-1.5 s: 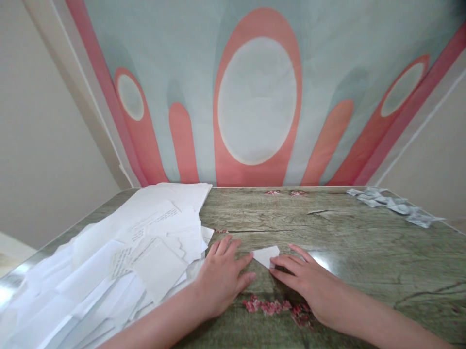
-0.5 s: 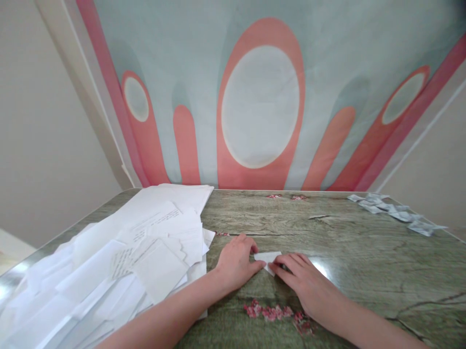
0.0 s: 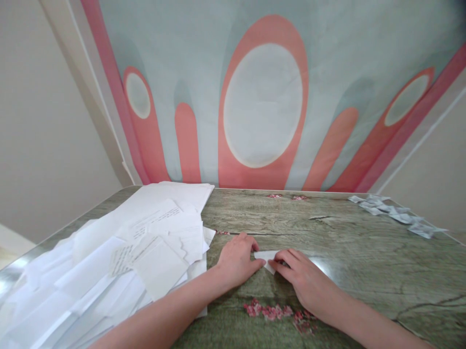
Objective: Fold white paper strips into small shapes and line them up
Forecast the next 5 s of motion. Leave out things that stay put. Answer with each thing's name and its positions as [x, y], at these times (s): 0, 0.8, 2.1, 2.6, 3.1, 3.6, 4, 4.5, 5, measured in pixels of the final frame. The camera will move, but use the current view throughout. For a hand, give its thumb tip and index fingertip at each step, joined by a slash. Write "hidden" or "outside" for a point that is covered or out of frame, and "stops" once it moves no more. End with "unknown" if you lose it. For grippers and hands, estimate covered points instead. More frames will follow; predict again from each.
left hand: [262, 261]/[257, 252] [262, 262]/[257, 252] [261, 263]/[259, 255] [261, 263]/[268, 253] [262, 264]/[271, 256] [263, 264]/[271, 261] [264, 266]/[271, 263] [265, 268]/[271, 266] [264, 280]/[271, 269]
right hand: [284, 273]/[268, 267] [289, 273]/[269, 268] [288, 274]/[270, 270] [288, 275]/[269, 270] [288, 276]/[270, 270] [289, 279]/[271, 271] [299, 270]/[278, 254] [296, 272]/[273, 251] [292, 275]/[271, 254]

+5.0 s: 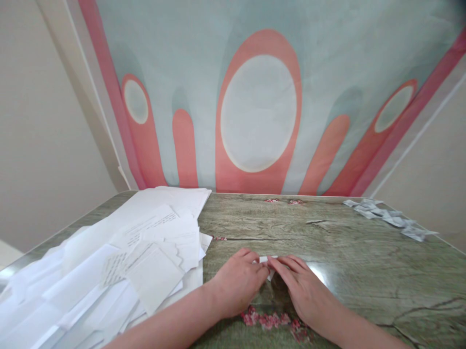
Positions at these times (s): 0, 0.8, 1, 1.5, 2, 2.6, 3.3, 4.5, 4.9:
left hand: [261, 288]/[268, 276] [259, 294]/[271, 277] [260, 294]/[272, 274] [246, 296]/[262, 274] [245, 300]/[261, 273] [243, 301]/[262, 274] [236, 283]/[259, 274] [259, 274]/[256, 257] [257, 266]/[261, 266]
right hand: [290, 282]/[268, 260] [294, 276]/[273, 262] [290, 279]/[270, 265] [292, 276]/[271, 266] [302, 277]/[278, 264] [281, 265]/[275, 250] [273, 265]/[270, 254] [272, 267]/[273, 270] [275, 263]/[275, 269]

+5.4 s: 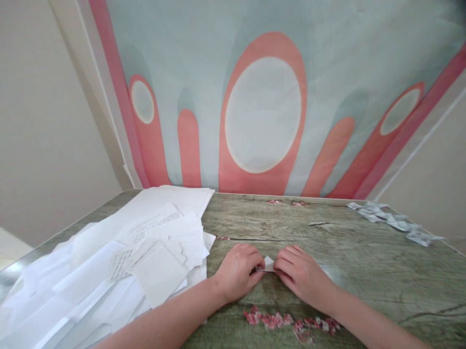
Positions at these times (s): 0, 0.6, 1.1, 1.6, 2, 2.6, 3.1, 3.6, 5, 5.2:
left hand: [264, 273]/[264, 272] [265, 269]/[265, 272] [262, 266]/[262, 268] [263, 264]/[261, 265] [263, 265]/[259, 263] [264, 264]/[260, 262] [264, 264]/[260, 262] [265, 265]/[260, 261] [275, 292]/[270, 271] [274, 292]/[271, 269]
right hand: [277, 269]/[279, 275] [279, 272]/[279, 278] [279, 268]/[284, 273] [279, 267]/[284, 272] [279, 268]/[284, 271] [282, 267]/[282, 267] [279, 268]/[273, 275] [280, 277]/[271, 274] [285, 277]/[283, 279] [288, 278]/[286, 280]

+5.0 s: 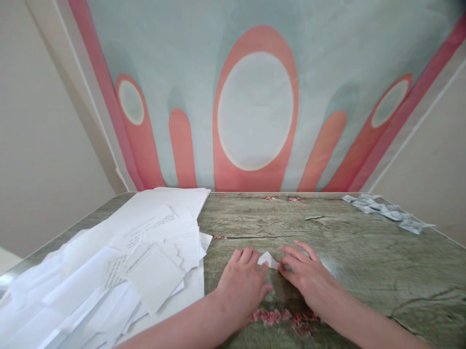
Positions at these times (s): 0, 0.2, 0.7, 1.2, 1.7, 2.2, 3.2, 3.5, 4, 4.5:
small folded white paper: [268, 260] [268, 260] [265, 258] [265, 260] [265, 259] [269, 261] [273, 257] [273, 260] [274, 267] [276, 270]
left hand: [273, 289]/[268, 268] [271, 289]/[268, 266] [270, 288]/[268, 267] [257, 277]/[254, 265] [259, 264]/[254, 257] [261, 265]/[257, 260] [268, 263]/[266, 265] [270, 267]/[268, 269] [266, 268]/[271, 272] [266, 271]/[274, 275]
right hand: [282, 273]/[280, 275] [285, 274]/[284, 276] [278, 271]/[271, 269] [279, 270]/[272, 269] [281, 275]/[269, 268] [282, 271]/[272, 254] [292, 267]/[286, 265] [291, 266]/[283, 260] [291, 268]/[282, 265] [291, 270]/[284, 269]

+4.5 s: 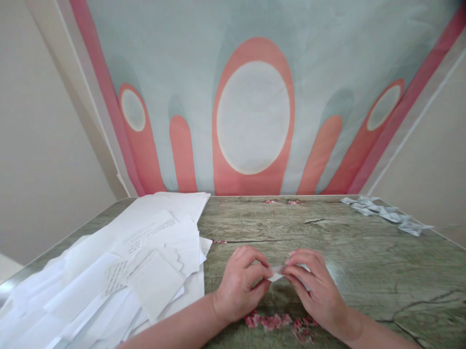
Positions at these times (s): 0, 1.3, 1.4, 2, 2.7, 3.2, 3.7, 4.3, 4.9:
small folded white paper: [276, 274] [276, 269] [277, 270] [275, 263] [274, 257] [274, 258] [276, 271] [276, 262] [277, 264]
left hand: [265, 275]/[273, 279] [266, 276]/[273, 278] [264, 275]/[272, 278] [265, 272]/[270, 264] [266, 258]/[267, 264] [265, 260]/[267, 260] [268, 276]/[267, 267] [266, 261]/[266, 258] [268, 263]/[268, 260]
right hand: [291, 274]/[283, 273] [293, 273]/[285, 272] [294, 272]/[285, 273] [292, 270]/[285, 270] [287, 261]/[287, 265] [291, 266]/[287, 266] [294, 271]/[284, 271] [294, 263]/[285, 262] [294, 265]/[285, 265]

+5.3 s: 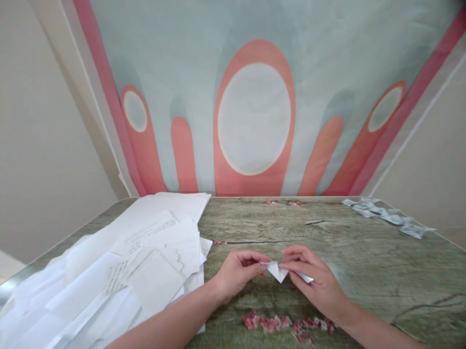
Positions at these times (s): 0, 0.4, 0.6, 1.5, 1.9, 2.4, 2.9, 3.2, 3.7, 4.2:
small folded white paper: [277, 271] [276, 272] [276, 270] [275, 259] [273, 261] [274, 264] stops
left hand: [271, 267]/[271, 264] [270, 268]/[270, 264] [272, 272]/[271, 264] [266, 263]/[268, 262] [265, 264]/[268, 265] [269, 270]/[271, 274] [270, 269]/[268, 276] stops
right hand: [292, 271]/[280, 269] [293, 274]/[277, 269] [293, 274]/[277, 270] [288, 266]/[286, 263] [289, 266]/[285, 267] [287, 270]/[286, 262] [288, 259]/[280, 269] [285, 265]/[281, 280] [283, 268]/[281, 281] [285, 271]/[287, 283]

